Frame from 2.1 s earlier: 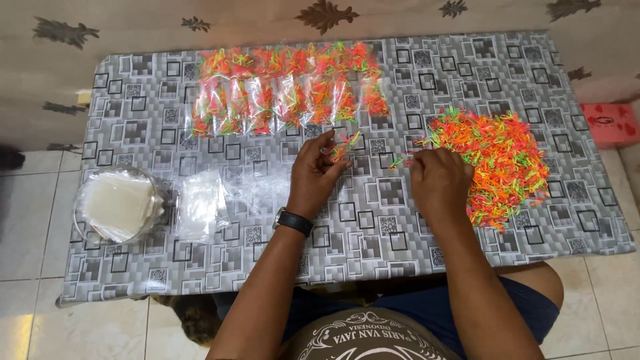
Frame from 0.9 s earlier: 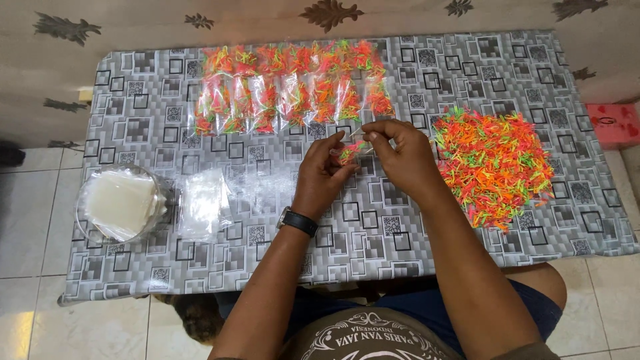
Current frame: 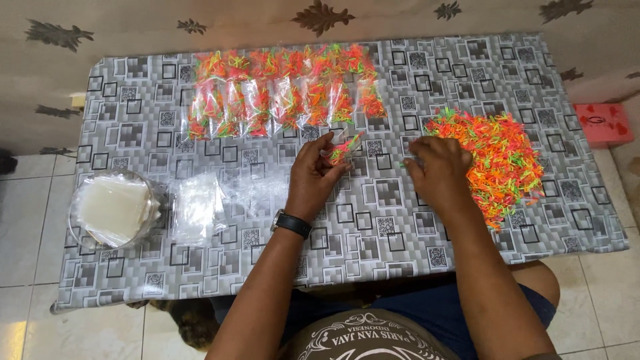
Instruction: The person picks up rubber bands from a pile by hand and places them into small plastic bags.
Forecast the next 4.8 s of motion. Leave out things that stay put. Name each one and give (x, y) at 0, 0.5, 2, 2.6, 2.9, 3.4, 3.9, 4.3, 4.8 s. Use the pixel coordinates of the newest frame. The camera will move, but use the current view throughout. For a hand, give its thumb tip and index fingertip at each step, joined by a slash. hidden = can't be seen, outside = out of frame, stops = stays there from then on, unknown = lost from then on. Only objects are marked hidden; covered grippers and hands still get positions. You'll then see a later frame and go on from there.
small clear plastic bag of rubber bands: (342, 149) (342, 152) (342, 153) (345, 153) (345, 149) (368, 89) (364, 96) (364, 100) (366, 88)
left hand: (348, 165)/(330, 134) (352, 167)/(334, 134) (346, 166)/(336, 140) (346, 163)/(344, 159) (342, 157)/(340, 155) (337, 151)/(331, 137) stops
right hand: (407, 162)/(410, 150) (397, 157)/(394, 152) (354, 156)/(350, 146) (354, 156)/(350, 159) (351, 164)/(353, 146) (370, 104)/(374, 91) (363, 118)/(374, 93) (360, 124)/(375, 99) (357, 99)/(375, 80)

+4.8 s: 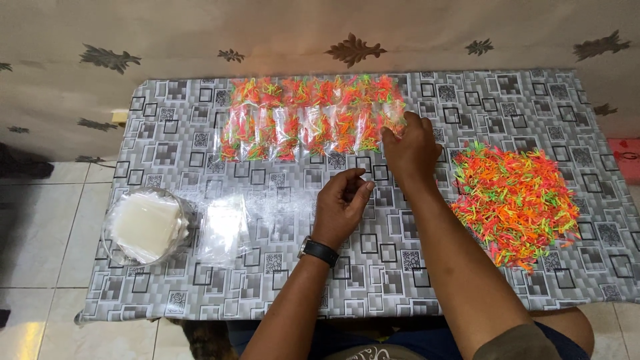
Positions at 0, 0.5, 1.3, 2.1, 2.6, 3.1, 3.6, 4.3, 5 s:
small clear plastic bag: hidden hidden hidden hidden hidden hidden hidden (222, 226) (211, 264)
left hand: (369, 185)/(364, 173) (370, 185)/(365, 173) (373, 182)/(370, 171) (404, 329)/(409, 309) outside/(453, 334) outside/(413, 351) (269, 270)/(254, 246) (230, 255)/(222, 238) (220, 255)/(217, 248)
right hand: (385, 132)/(404, 116) (369, 173)/(382, 153) (398, 200)/(421, 181) (410, 215)/(431, 198) (421, 215)/(431, 200) (421, 212)/(435, 197) (422, 212)/(434, 196) (438, 166)/(455, 162) (389, 238)/(386, 224)

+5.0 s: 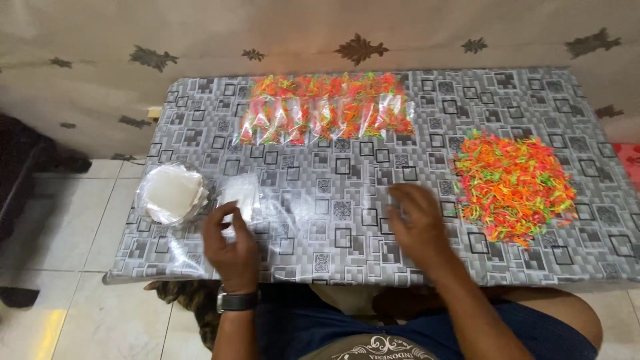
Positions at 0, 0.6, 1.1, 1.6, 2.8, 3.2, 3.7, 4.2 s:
small clear plastic bag: (234, 218) (374, 195) (374, 202) (379, 192) (376, 168) (374, 173) (359, 166) (360, 165)
left hand: (241, 212)/(239, 205) (365, 198)/(365, 195) (367, 198)/(368, 200) (372, 188)/(368, 179) (382, 185)/(377, 150) (381, 184)/(381, 152) (372, 172)/(356, 143) (373, 172)/(357, 144)
right hand: (390, 208)/(386, 194) (381, 200)/(380, 198) (380, 203)/(384, 197) (390, 193)/(392, 193) (384, 171)/(377, 166) (382, 189)/(371, 168) (458, 254)/(448, 200) (578, 326)/(590, 275)

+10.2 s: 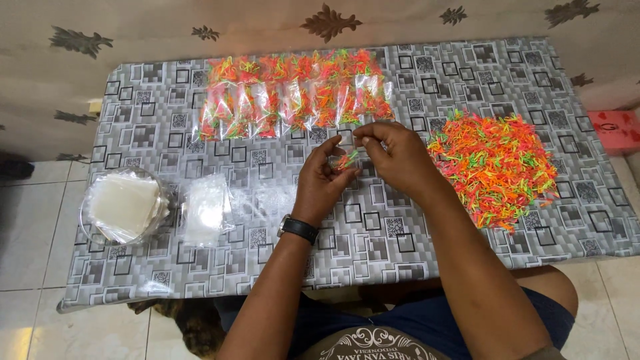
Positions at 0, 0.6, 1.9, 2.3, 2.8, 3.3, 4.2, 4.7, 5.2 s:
small clear plastic bag: (346, 160) (344, 157) (342, 160) (344, 160) (343, 159) (340, 159) (342, 161) (329, 152) (338, 151)
pinch of colorful rubber bands: hidden hidden (472, 144) (360, 140) (348, 146) hidden hidden hidden hidden
left hand: (359, 171)/(338, 138) (355, 172)/(337, 137) (355, 173)/(337, 139) (355, 172)/(335, 139) (354, 172)/(333, 138) (353, 171)/(332, 137) (355, 171)/(335, 137) (336, 160)/(318, 138) (336, 158)/(327, 146)
right hand: (368, 144)/(354, 141) (467, 166)/(468, 162) (463, 152)/(465, 142) (365, 147)/(360, 139) (357, 142)/(347, 133) (376, 134)/(354, 110) (361, 132)/(354, 123) (395, 165)/(388, 151) (380, 211)/(373, 207)

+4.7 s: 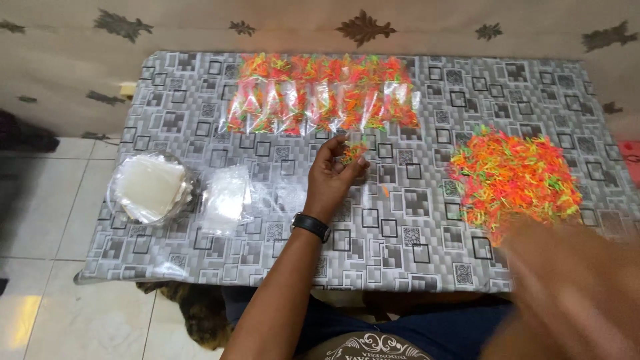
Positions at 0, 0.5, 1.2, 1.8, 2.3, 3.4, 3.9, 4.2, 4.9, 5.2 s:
small clear plastic bag: (354, 151) (363, 151) (357, 152) (364, 160) (368, 166) (366, 164) (366, 164) (367, 164) (358, 152) (367, 158)
left hand: (360, 160)/(344, 136) (361, 158)/(352, 145) (363, 160)/(354, 149) (372, 173)/(370, 152) (375, 179)/(375, 155) (374, 177)/(369, 151) (373, 177)/(369, 150) (374, 179)/(370, 151) (363, 159)/(355, 156) (371, 162)/(365, 149)
right hand: (427, 169)/(421, 155) (408, 213)/(400, 209) (429, 181)/(438, 178) (456, 167)/(459, 161) (411, 146)/(418, 139) (396, 150)/(384, 133) (390, 154)/(379, 130) (389, 142)/(386, 127) (417, 180)/(417, 175) (425, 172)/(426, 166)

